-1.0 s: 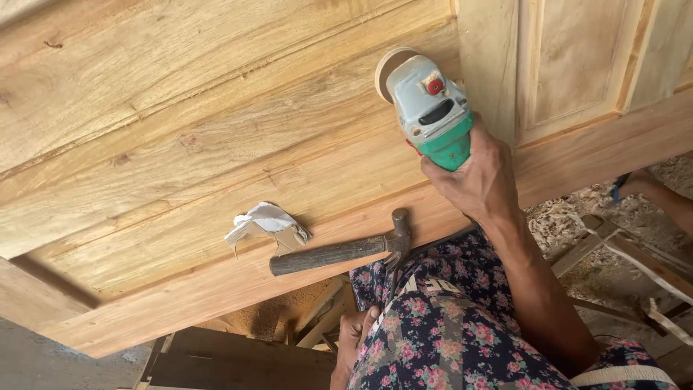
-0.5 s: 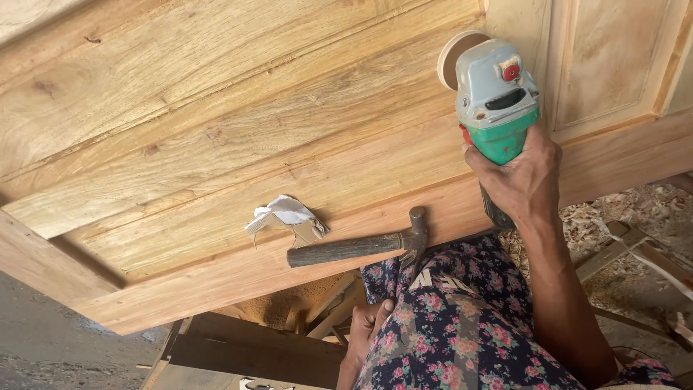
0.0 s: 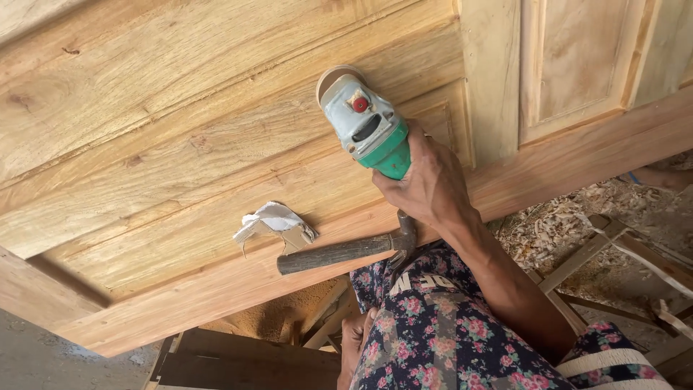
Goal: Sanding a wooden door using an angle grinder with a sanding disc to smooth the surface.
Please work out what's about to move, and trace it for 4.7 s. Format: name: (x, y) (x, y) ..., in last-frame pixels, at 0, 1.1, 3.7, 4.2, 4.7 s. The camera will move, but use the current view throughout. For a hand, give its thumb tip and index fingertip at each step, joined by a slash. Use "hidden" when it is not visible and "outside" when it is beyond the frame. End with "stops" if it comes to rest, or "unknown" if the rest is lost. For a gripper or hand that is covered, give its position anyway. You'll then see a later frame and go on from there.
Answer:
green and grey angle grinder: (371, 132) (488, 51) outside outside (653, 20)
right hand: (379, 171)/(401, 134) (461, 93)/(501, 81) outside outside (601, 55)/(636, 50)

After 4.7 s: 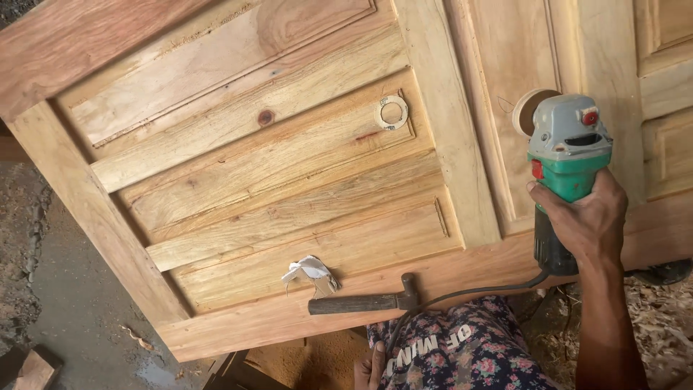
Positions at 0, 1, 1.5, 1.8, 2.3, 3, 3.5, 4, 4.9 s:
green and grey angle grinder: (566, 168) outside outside outside outside outside outside outside (627, 163)
left hand: (383, 345)/(369, 374) (459, 388)/outside outside outside/(532, 380) (633, 371)/(614, 364) (604, 276)/(593, 293) (675, 268)/(684, 280) (600, 300)/(624, 309) outside
right hand: (535, 186)/(563, 184) outside outside unknown

